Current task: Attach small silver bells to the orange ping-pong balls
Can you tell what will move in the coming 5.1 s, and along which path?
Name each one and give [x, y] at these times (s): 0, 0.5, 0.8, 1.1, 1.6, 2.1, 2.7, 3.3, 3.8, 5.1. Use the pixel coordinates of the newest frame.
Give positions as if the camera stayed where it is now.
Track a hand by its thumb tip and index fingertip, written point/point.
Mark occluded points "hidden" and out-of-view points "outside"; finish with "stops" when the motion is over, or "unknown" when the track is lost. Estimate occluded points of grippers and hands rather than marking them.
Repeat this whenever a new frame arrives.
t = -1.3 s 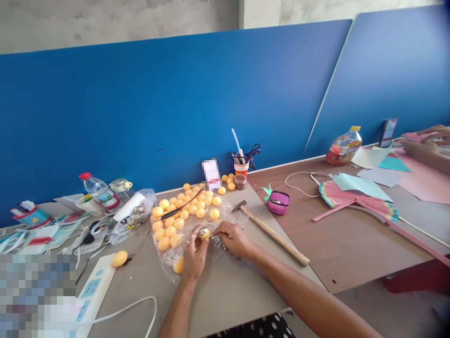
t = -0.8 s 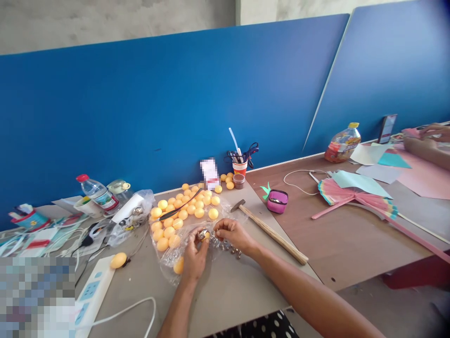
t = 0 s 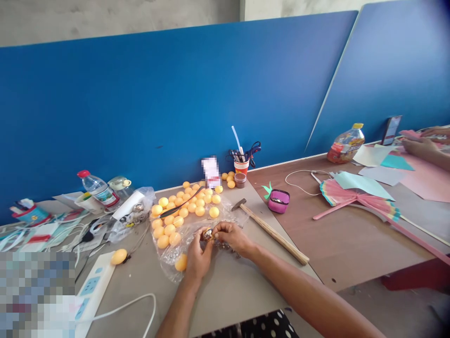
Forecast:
wooden-handled hammer: [269, 230] [269, 230] [269, 230] [269, 230] [269, 230] [269, 230] [269, 230] [269, 230] [268, 228] [236, 229]
left hand: [211, 239]/[209, 230] [211, 239]/[209, 230] [211, 239]/[209, 229] [211, 239]/[209, 229] [210, 241]/[208, 230] [210, 242]/[209, 230] [210, 243]/[209, 231] [200, 232]/[202, 225] [196, 230]/[198, 224] [209, 236]/[204, 226]
right hand: [215, 237]/[214, 237] [215, 237]/[215, 237] [216, 238]/[215, 237] [216, 238]/[215, 238] [216, 239]/[216, 238] [215, 238]/[217, 239] [215, 238]/[218, 237] [219, 233]/[221, 235] [248, 212]/[247, 210] [233, 227]/[234, 235]

